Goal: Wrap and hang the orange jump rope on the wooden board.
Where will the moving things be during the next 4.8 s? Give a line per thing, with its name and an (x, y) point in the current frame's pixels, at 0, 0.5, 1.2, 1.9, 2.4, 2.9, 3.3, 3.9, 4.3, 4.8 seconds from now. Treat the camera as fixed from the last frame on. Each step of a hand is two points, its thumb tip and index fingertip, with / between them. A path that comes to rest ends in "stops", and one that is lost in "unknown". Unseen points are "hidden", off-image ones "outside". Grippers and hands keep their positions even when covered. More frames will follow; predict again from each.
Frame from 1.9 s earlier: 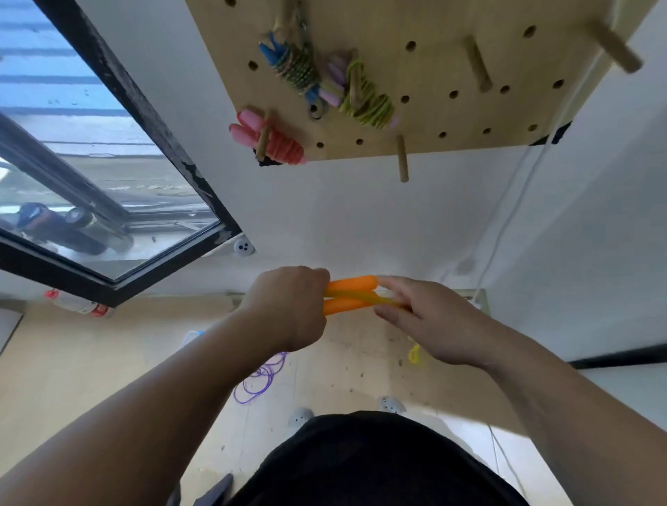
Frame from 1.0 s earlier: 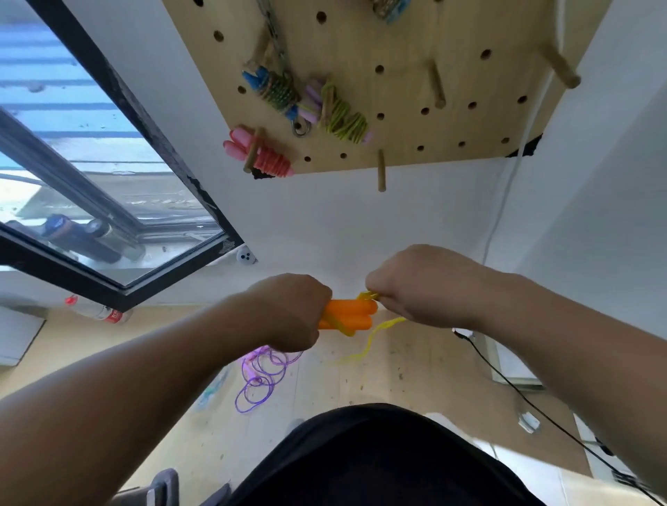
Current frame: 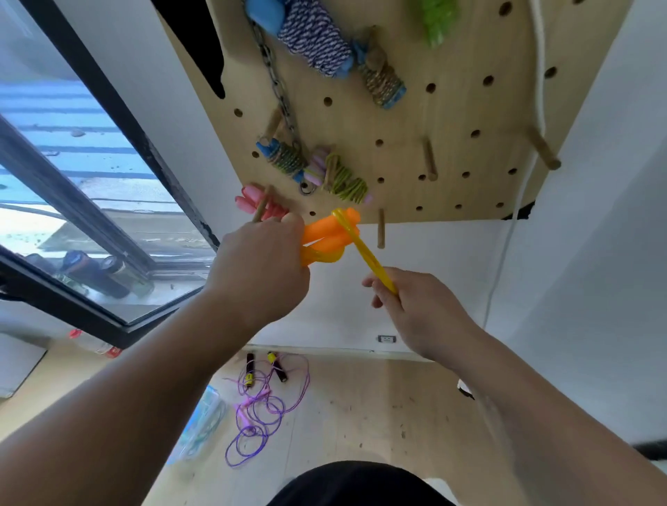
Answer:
orange-handled jump rope with yellow cord: (325, 238) (341, 251) (351, 279) (326, 286) (342, 271) (356, 363) (329, 283) (363, 311) (358, 349) (343, 291)
left hand: (297, 250)/(293, 238) (308, 249)/(312, 231) (334, 315)/(330, 304) (303, 299)/(305, 289) (324, 312)/(322, 301) (320, 353)/(330, 342) (305, 304)/(306, 296) (341, 350)/(342, 338) (330, 361)/(333, 350) (335, 328)/(325, 303)
right hand: (373, 280)/(363, 279) (366, 251)/(375, 305) (368, 303)/(366, 324) (348, 291)/(355, 290) (373, 310)/(372, 326) (363, 311)/(366, 318) (352, 301)/(340, 287) (380, 335)/(381, 359) (352, 319)/(352, 321) (362, 314)/(348, 296)

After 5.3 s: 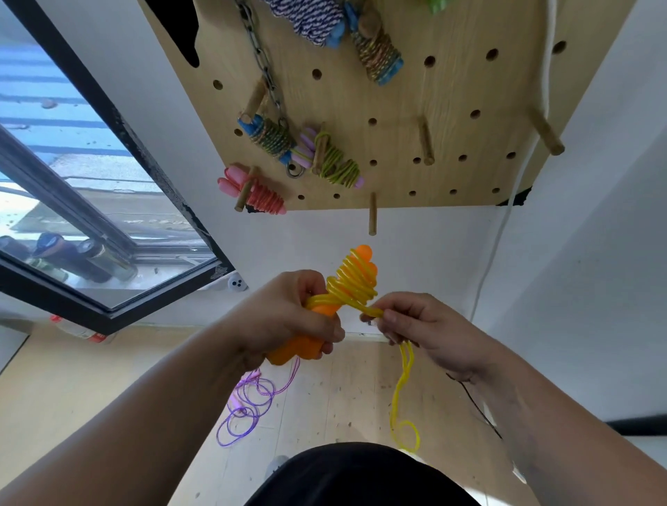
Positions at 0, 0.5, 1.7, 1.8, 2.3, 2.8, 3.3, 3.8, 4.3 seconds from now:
orange-handled jump rope with yellow cord: (333, 297) (362, 365) (370, 322) (378, 344) (383, 363) (344, 321) (353, 290) (362, 298) (359, 310)
left hand: (341, 340)/(330, 308) (352, 386)/(342, 349) (366, 362)/(355, 326) (366, 383)/(361, 345) (362, 386)/(369, 355) (333, 338)/(325, 317) (359, 315)/(336, 304) (367, 324)/(339, 309) (361, 344)/(372, 325)
right hand: (377, 312)/(366, 321) (354, 329)/(360, 332) (384, 344)/(384, 340) (391, 356)/(391, 351) (390, 340)/(386, 347) (351, 300)/(347, 307) (383, 314)/(374, 300) (403, 339)/(393, 335) (379, 322)/(379, 344)

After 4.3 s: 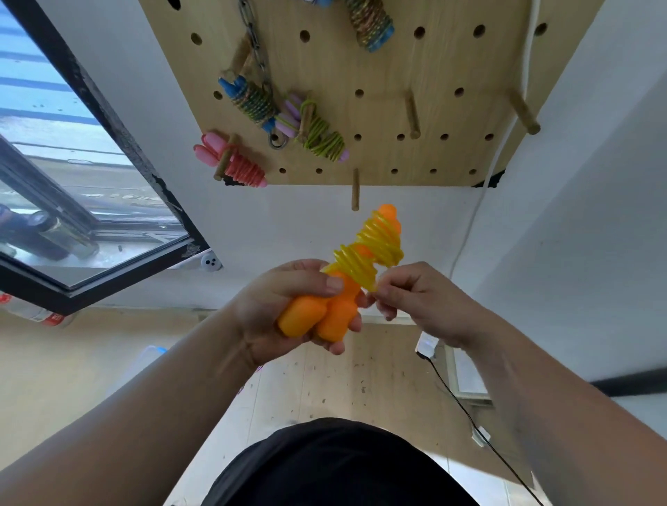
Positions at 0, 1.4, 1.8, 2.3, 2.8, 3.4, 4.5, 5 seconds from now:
orange-handled jump rope with yellow cord: (349, 273) (221, 234) (196, 234) (192, 209) (202, 203) (195, 205) (185, 248) (208, 277)
left hand: (354, 301)/(360, 289) (212, 238)/(223, 243) (181, 245)/(203, 241) (213, 253)/(178, 221) (186, 202)/(205, 224) (193, 209)/(196, 223) (209, 222)/(215, 226) (225, 254)/(233, 249)
right hand: (367, 287)/(367, 307) (226, 234)/(243, 235) (193, 231)/(211, 245) (205, 210)/(191, 224) (199, 206)/(222, 225) (204, 224)/(209, 220) (200, 221)/(202, 214) (235, 233)/(244, 239)

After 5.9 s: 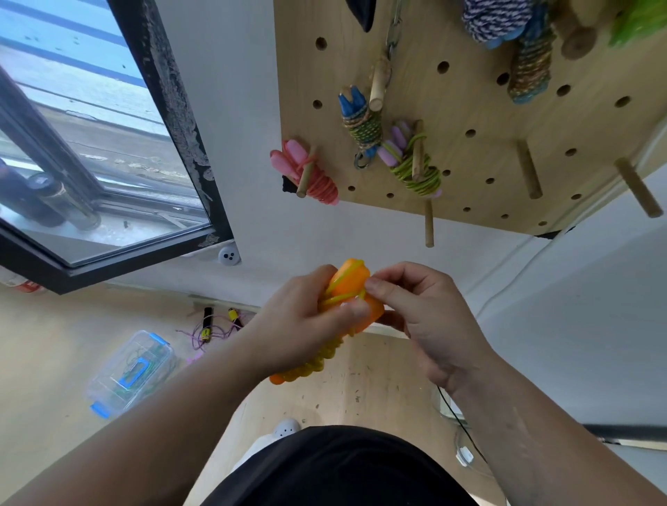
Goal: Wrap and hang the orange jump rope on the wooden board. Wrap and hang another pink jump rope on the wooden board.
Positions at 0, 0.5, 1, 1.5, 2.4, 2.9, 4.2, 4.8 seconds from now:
orange-handled jump rope with yellow cord: (333, 318) (347, 319) (342, 292) (355, 276) (439, 269) (450, 262) (430, 220) (406, 222)
left hand: (366, 303)/(354, 292) (354, 263)/(359, 277) (335, 233)/(354, 253) (387, 284)/(366, 258) (420, 267)/(433, 238) (426, 252)/(418, 242) (406, 226)/(377, 212) (206, 367)/(190, 355)
right hand: (367, 276)/(365, 279) (354, 285)/(369, 272) (348, 272)/(356, 244) (383, 278)/(375, 286) (438, 261)/(431, 256) (438, 243)/(442, 237) (440, 234)/(437, 256) (284, 334)/(290, 336)

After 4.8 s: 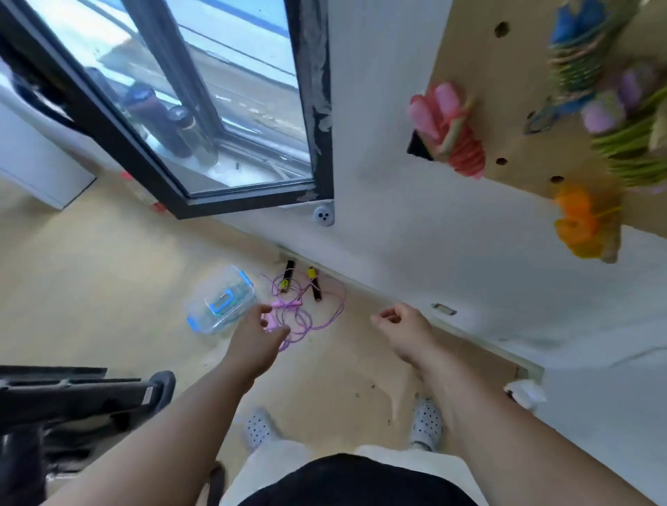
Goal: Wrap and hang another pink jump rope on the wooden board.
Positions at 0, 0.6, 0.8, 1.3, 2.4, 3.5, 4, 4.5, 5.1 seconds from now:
pink-handled jump rope with purple cord: (283, 316) (283, 316) (283, 316) (283, 316) (262, 312) (178, 300) (442, 454) outside outside
left hand: (287, 326)/(274, 309) (226, 314)/(220, 309) (250, 314)/(244, 309) (273, 323)/(276, 319) (265, 332)/(267, 332) (104, 290)/(136, 301) outside outside outside
right hand: (373, 317)/(378, 321) (270, 306)/(277, 307) (278, 309)/(284, 309) (278, 315)/(277, 309) (269, 316)/(262, 315) (262, 311)/(241, 282) (478, 486)/(419, 441) outside outside

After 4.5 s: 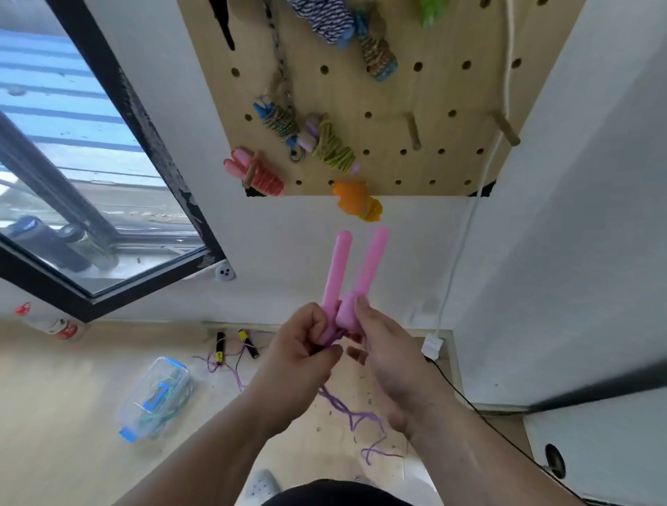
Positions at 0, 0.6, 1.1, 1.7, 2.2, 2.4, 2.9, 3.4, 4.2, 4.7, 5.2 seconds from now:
pink-handled jump rope with purple cord: (349, 292) (403, 395) (404, 311) (394, 358) (382, 343) (358, 342) (294, 274) (231, 257) (200, 273) (192, 242) (182, 227)
left hand: (331, 352)/(311, 343) (352, 380)/(352, 363) (341, 349)/(341, 328) (378, 347)/(356, 366) (385, 369)/(367, 357) (371, 378)/(352, 360) (287, 305)/(289, 303) (276, 272)/(286, 278) (236, 315)/(240, 291) (245, 269)/(245, 264) (238, 248)/(234, 233)
right hand: (353, 293)/(328, 310) (371, 385)/(376, 307) (385, 352)/(408, 311) (385, 367)/(384, 345) (380, 354)/(383, 320) (363, 365)/(362, 310) (311, 310)/(336, 307) (260, 312)/(283, 285) (263, 295)/(264, 295) (261, 269)/(255, 291) (243, 267)/(250, 277)

